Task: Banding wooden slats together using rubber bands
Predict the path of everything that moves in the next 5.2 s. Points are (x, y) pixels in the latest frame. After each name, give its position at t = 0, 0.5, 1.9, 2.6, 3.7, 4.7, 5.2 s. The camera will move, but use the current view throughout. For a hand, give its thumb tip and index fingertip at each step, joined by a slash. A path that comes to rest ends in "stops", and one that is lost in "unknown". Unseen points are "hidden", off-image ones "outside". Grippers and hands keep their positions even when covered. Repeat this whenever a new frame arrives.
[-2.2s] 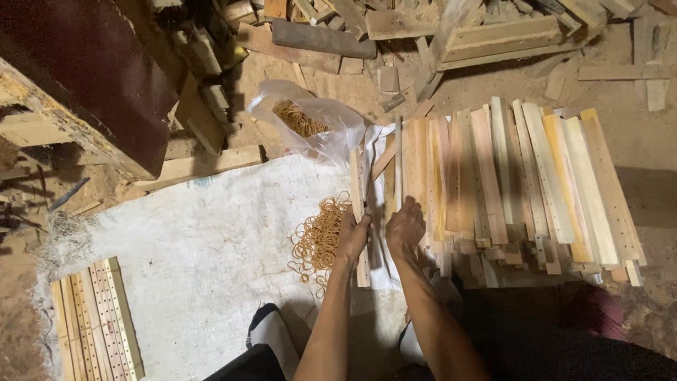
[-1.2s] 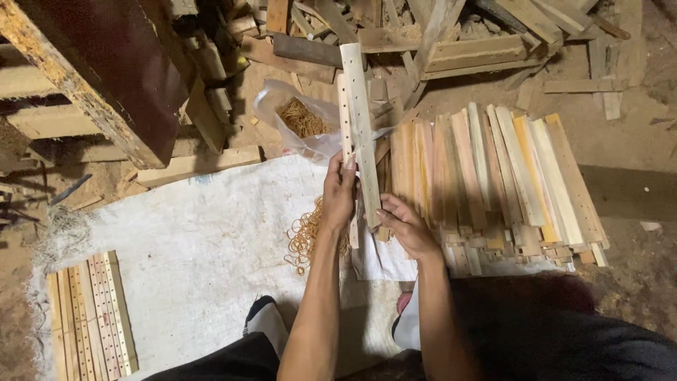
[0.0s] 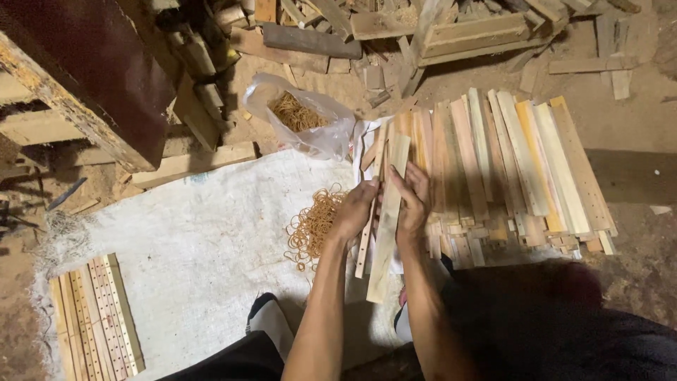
pale drilled wooden slat: (370, 201) (378, 189) (373, 198) (351, 196) (311, 205) (309, 202) (321, 208)
pale greenish drilled wooden slat: (388, 217) (387, 205) (378, 197) (355, 198) (316, 206) (314, 203) (325, 211)
orange rubber band: hidden hidden hidden hidden hidden (342, 205) (361, 186)
left hand: (365, 182)/(372, 188) (390, 186)/(379, 178) (383, 207)/(383, 194) (369, 205)/(364, 201) (331, 208)/(327, 213) (331, 202)/(328, 209) (342, 208)/(337, 207)
right hand: (390, 183)/(393, 166) (399, 180)/(402, 158) (376, 179)/(398, 165) (353, 173)/(367, 143) (330, 230)/(334, 227) (359, 199)/(355, 197) (358, 196)/(365, 173)

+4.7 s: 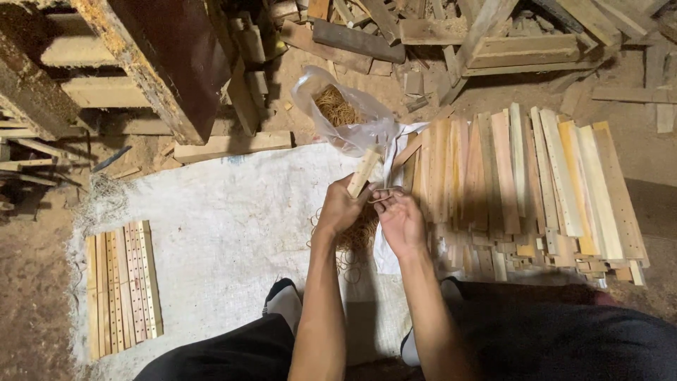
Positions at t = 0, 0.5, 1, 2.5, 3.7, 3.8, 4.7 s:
pale drilled wooden slat: (354, 187) (362, 196) (369, 204) (383, 205) (368, 183) (375, 179) (411, 203)
pale greenish drilled wooden slat: (359, 189) (365, 199) (371, 208) (386, 208) (368, 179) (375, 176) (406, 201)
orange rubber band: (381, 197) (410, 178) (413, 184) (419, 183) hidden hidden hidden
left hand: (376, 190)/(372, 197) (382, 199)/(377, 198) (385, 212)/(387, 202) (399, 208)/(399, 200) (322, 161)/(338, 173) (345, 170)/(372, 208) (428, 212)/(417, 203)
right hand: (398, 193)/(395, 191) (407, 186)/(414, 165) (407, 188)/(417, 167) (418, 178)/(422, 158) (431, 178)/(443, 162) (443, 175)/(457, 159) (430, 171)/(438, 154)

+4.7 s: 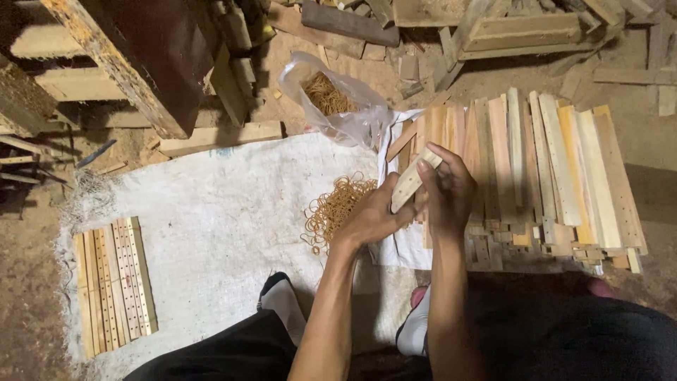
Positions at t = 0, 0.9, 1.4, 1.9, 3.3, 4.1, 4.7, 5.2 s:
pale drilled wooden slat: (402, 195) (339, 180) (344, 183) (356, 203) (370, 178) (376, 199) (379, 197) (386, 195)
pale greenish drilled wooden slat: (397, 193) (334, 179) (340, 181) (354, 199) (366, 176) (373, 196) (376, 194) (383, 192)
orange rubber band: hidden (356, 223) (359, 210) (395, 171) (404, 168) (419, 170) (407, 169) (411, 164)
left hand: (419, 205)/(409, 195) (345, 180)/(347, 175) (354, 184)/(353, 177) (378, 206)/(378, 198) (389, 178)/(388, 172) (392, 208)/(393, 187) (394, 205)/(392, 192) (397, 202)/(394, 193)
right hand: (422, 161)/(430, 142) (358, 226)/(357, 218) (365, 208)/(364, 202) (405, 165)/(400, 163) (429, 175)/(437, 139) (414, 167)/(419, 149) (387, 183)/(395, 159) (413, 166)/(400, 153)

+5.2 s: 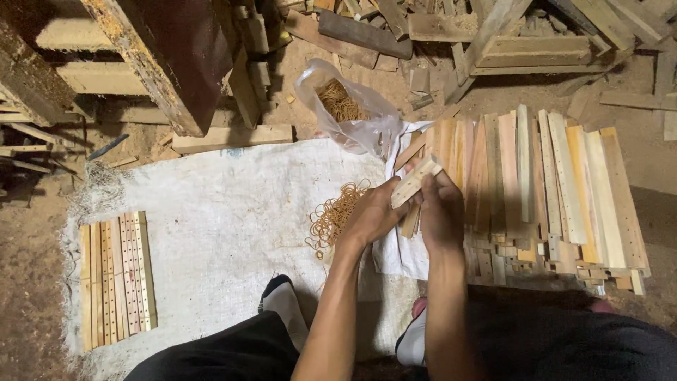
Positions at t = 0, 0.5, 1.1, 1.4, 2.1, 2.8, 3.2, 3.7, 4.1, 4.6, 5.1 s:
pale drilled wooden slat: (394, 203) (399, 192) (390, 191) (333, 220) (196, 285) (160, 272) (162, 267) stops
pale greenish drilled wooden slat: (390, 200) (399, 188) (390, 186) (332, 215) (191, 286) (155, 274) (158, 267) stops
orange rubber band: (422, 173) (458, 160) (446, 164) hidden hidden hidden hidden hidden hidden hidden hidden
left hand: (407, 208)/(404, 200) (425, 204)/(421, 183) (331, 230)/(324, 226) (265, 265)/(263, 258) (151, 336)/(144, 337) (124, 323)/(109, 323) (140, 271)/(126, 271) (299, 217)/(300, 196) (424, 199)/(416, 190) (433, 221)/(422, 208) (423, 236)/(415, 223)
right hand: (425, 174)/(412, 161) (447, 173)/(454, 156) (434, 173)/(428, 170) (343, 194)/(349, 185) (144, 259)/(158, 236) (135, 262)/(127, 245) (147, 262)/(143, 245) (309, 195)/(311, 184) (437, 193)/(436, 185) (438, 198)/(439, 192) (422, 208)/(430, 203)

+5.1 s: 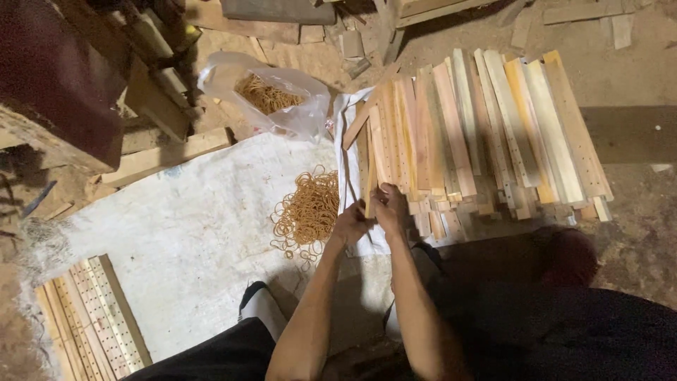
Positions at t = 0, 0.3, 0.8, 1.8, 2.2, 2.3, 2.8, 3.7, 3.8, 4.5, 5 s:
yellowish drilled wooden slat: (370, 175) (368, 177) (356, 158) (333, 164) (316, 139) (309, 129) (316, 122) (315, 120) (313, 119) (385, 182) (343, 196)
tan drilled wooden slat: (382, 153) (382, 153) (382, 153) (373, 161) (353, 129) (341, 121) (330, 120) (325, 117) (324, 116) (390, 184) (350, 196)
left hand: (380, 224)/(372, 209) (374, 238)/(365, 224) (366, 211)/(359, 193) (335, 189)/(343, 188) (322, 172)/(333, 165) (316, 168)/(330, 159) (322, 163)/(328, 149) (327, 167)/(326, 153) (333, 169)/(331, 155) (369, 214)/(363, 196) (353, 193)/(348, 184)
right hand: (373, 194)/(383, 186) (368, 197)/(381, 186) (354, 194)/(360, 187) (372, 199)/(376, 189) (347, 198)/(357, 179) (340, 199)/(349, 178) (339, 201)/(344, 178) (334, 210)/(343, 182) (333, 211)/(343, 182) (391, 167)/(408, 155) (341, 181)/(354, 183)

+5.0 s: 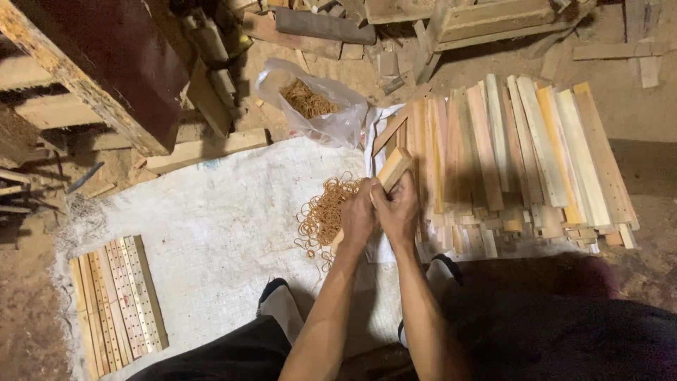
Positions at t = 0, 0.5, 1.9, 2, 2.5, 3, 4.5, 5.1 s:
yellowish drilled wooden slat: (372, 197) (361, 205) (342, 201) (339, 200) (336, 199) (342, 216) (365, 199) (366, 195)
tan drilled wooden slat: (377, 200) (364, 208) (347, 204) (344, 202) (340, 201) (345, 220) (369, 202) (370, 198)
orange rubber band: hidden hidden (360, 201) (359, 200) (360, 198) (389, 187) (388, 172) (388, 166)
left hand: (382, 195)/(377, 187) (378, 203)/(370, 203) (353, 210)/(353, 208) (356, 207)/(354, 209) (358, 198)/(355, 206) (367, 221)/(366, 216) (389, 200)/(380, 196) (388, 199)/(383, 194)
right hand: (375, 179)/(387, 183) (385, 171)/(391, 164) (366, 202)/(363, 199) (368, 196)/(365, 195) (380, 182)/(368, 185) (385, 187)/(391, 174) (389, 178)/(399, 155) (370, 187)/(377, 175)

